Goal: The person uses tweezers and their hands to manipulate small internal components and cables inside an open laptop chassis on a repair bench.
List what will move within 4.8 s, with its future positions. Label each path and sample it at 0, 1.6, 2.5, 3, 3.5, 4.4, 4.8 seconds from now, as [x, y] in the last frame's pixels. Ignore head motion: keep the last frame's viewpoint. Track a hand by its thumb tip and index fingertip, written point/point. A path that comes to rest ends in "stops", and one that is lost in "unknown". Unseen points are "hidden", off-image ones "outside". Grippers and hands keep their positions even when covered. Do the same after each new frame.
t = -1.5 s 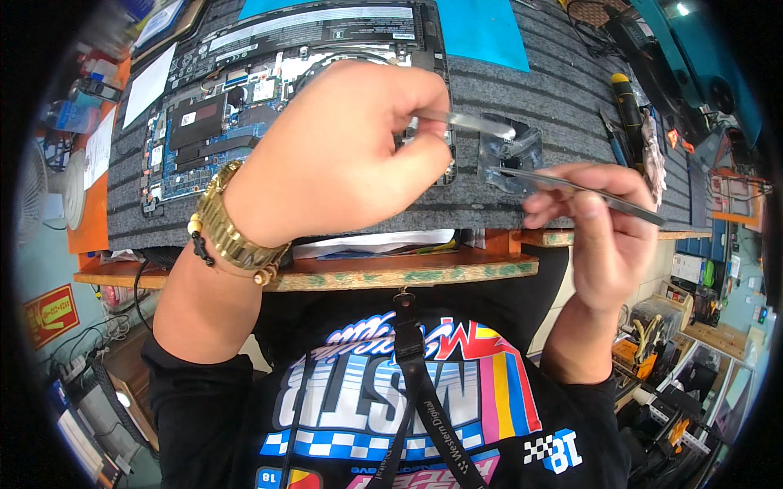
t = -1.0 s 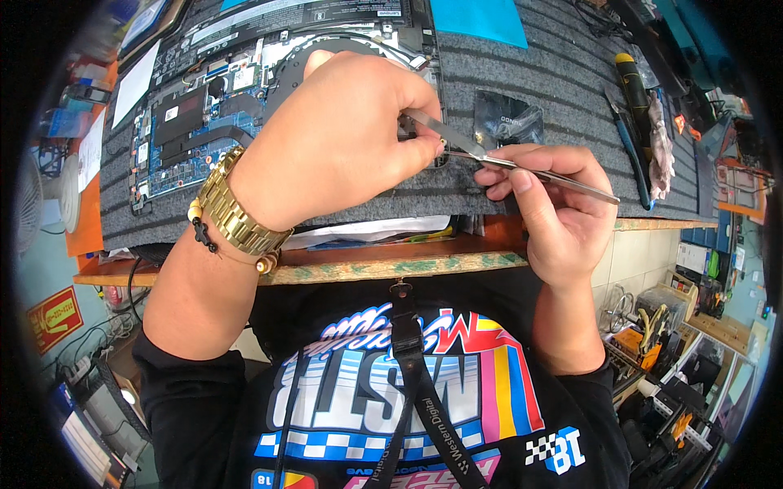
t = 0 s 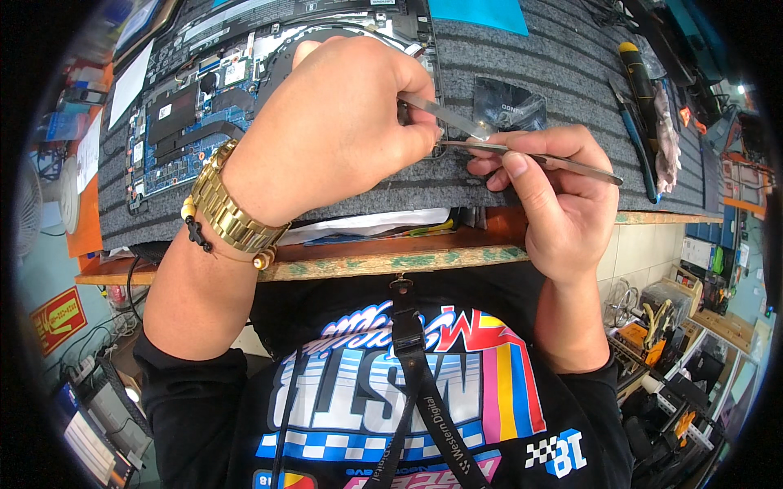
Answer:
right hand: [509, 158]/[510, 143] [508, 148]/[500, 138] [507, 143]/[493, 137] [506, 142]/[491, 136] [506, 141]/[491, 138] [511, 137]/[511, 129] [512, 142]/[506, 132]

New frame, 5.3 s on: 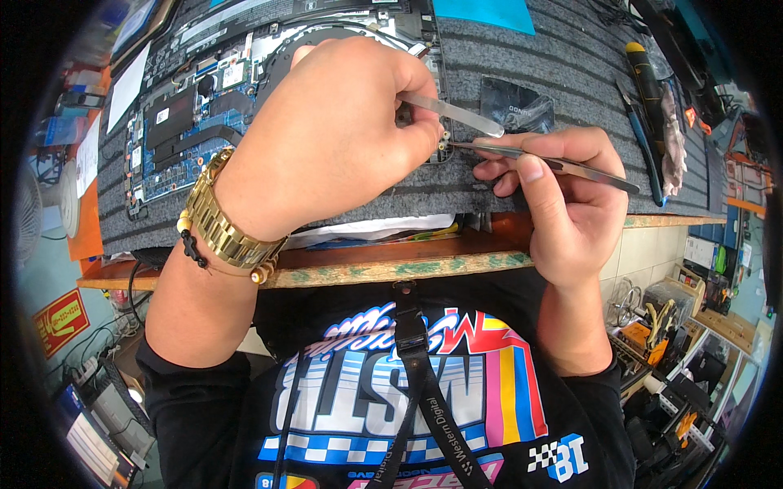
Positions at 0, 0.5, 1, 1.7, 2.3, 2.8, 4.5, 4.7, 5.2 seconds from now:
long pointed metal tweezers: [544, 161] [580, 157] [542, 164] [542, 169] [543, 164] hidden hidden [545, 160] hidden
flat silver metal pry tool: [445, 110] [439, 82] [429, 114] [437, 119] stops
left hand: [433, 128]/[411, 112] [410, 100]/[408, 91] [410, 133]/[395, 112] [423, 139]/[402, 114] [424, 132]/[403, 109] [430, 134]/[405, 110] [421, 137]/[403, 111] stops
right hand: [524, 158]/[523, 145] [578, 157]/[577, 145] [526, 160]/[523, 150] stops

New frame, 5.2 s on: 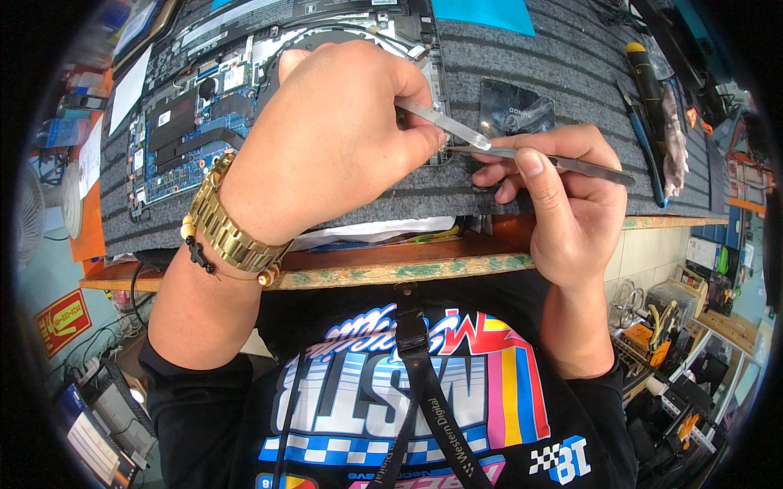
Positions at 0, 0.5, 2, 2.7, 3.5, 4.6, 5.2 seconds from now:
long pointed metal tweezers: hidden hidden [536, 178] [533, 191] [595, 166] [650, 162] [635, 165]
flat silver metal pry tool: [438, 119] [437, 119] [438, 122] [438, 122] [466, 145] [339, 14] [334, 17]
left hand: [420, 138]/[401, 113] [424, 136]/[400, 112] [421, 139]/[401, 112] [418, 138]/[399, 113] [466, 156]/[466, 135] outside/[339, 52] [337, 2]/[320, 61]

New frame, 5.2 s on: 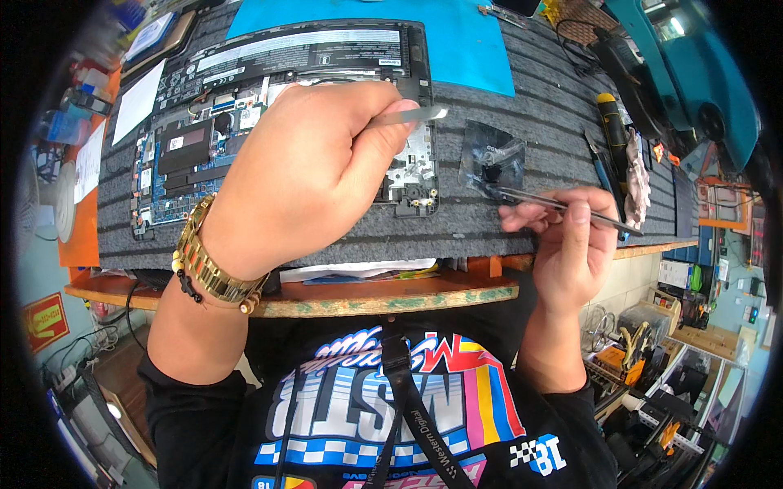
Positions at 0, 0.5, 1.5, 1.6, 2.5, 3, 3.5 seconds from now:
long pointed metal tweezers: [566, 208] [531, 178] [482, 167] [482, 168] [470, 172] [473, 179] [461, 193]
flat silver metal pry tool: [395, 119] [412, 200] [388, 176] [388, 177] [384, 179] [381, 182] [378, 185]
left hand: [403, 114]/[379, 141] [382, 204]/[364, 190] [372, 204]/[339, 181] [372, 204]/[337, 183] [367, 206]/[335, 187] [364, 208]/[332, 189] [358, 210]/[327, 194]
right hand: [575, 203]/[561, 195] [508, 173]/[506, 170] [440, 167]/[439, 175] [438, 169]/[438, 176] [422, 176]/[426, 180] [427, 183]/[428, 183] [417, 195]/[416, 188]

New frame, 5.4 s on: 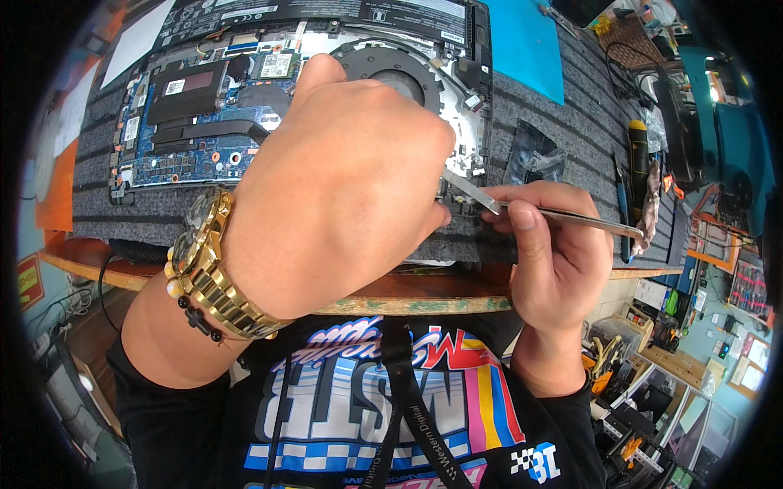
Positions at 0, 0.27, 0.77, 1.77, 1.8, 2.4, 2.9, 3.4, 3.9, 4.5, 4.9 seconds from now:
long pointed metal tweezers: [559, 214] [562, 209] [574, 201] [581, 214] [580, 216] [568, 226] [568, 205] [568, 198] [564, 204] [564, 193] [554, 189]
flat silver metal pry tool: [461, 182] [471, 178] [520, 74] [495, 159] [495, 159] [493, 153] [489, 143] [488, 153] [482, 148] [489, 86] [467, 121]
left hand: [427, 206]/[404, 181] [447, 186]/[418, 171] [541, 122]/[488, 126] [489, 182]/[485, 170] [489, 182]/[485, 170] [486, 173]/[483, 165] [477, 166]/[475, 160] [483, 174]/[475, 166] [478, 172]/[472, 164] [487, 132]/[474, 130] [465, 162]/[424, 169]
right hand: [506, 202]/[504, 197] [511, 196]/[508, 196] [537, 191]/[533, 185] [546, 202]/[543, 197] [543, 202]/[539, 199] [513, 208]/[518, 203] [520, 191]/[517, 192] [519, 183]/[515, 188] [511, 189]/[510, 192] [509, 185]/[508, 187] [501, 180]/[498, 183]

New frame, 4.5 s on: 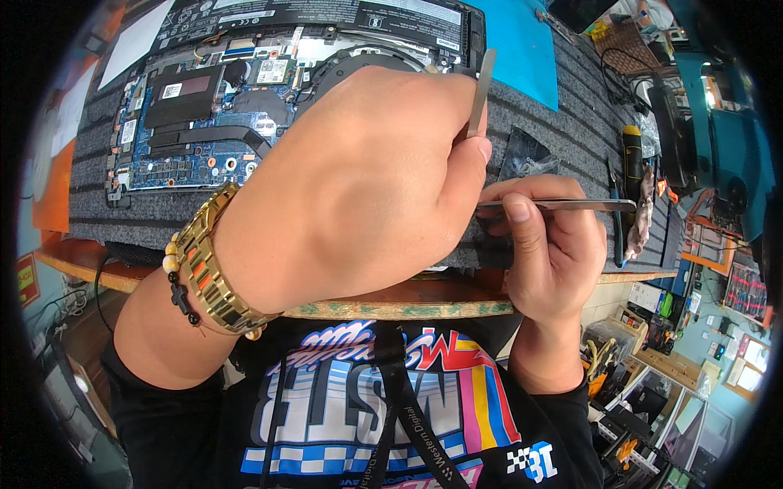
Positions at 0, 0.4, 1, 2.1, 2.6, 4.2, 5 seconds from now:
long pointed metal tweezers: [553, 204] [543, 200] [545, 182] [538, 178] [534, 185] [531, 174] [566, 188]
flat silver metal pry tool: [480, 101] [457, 135] [463, 152] [451, 151] [453, 154] [457, 145] [488, 144]
left hand: [477, 147]/[464, 144] [454, 176]/[415, 183] [450, 186]/[405, 198] [437, 196]/[393, 210] [440, 201]/[393, 211] [436, 192]/[392, 202] [492, 176]/[485, 173]
right hand: [499, 196]/[497, 198] [491, 191]/[487, 194] [494, 177]/[491, 182] [496, 172]/[491, 181] [487, 180]/[480, 184] [481, 172]/[481, 180] [522, 183]/[523, 188]

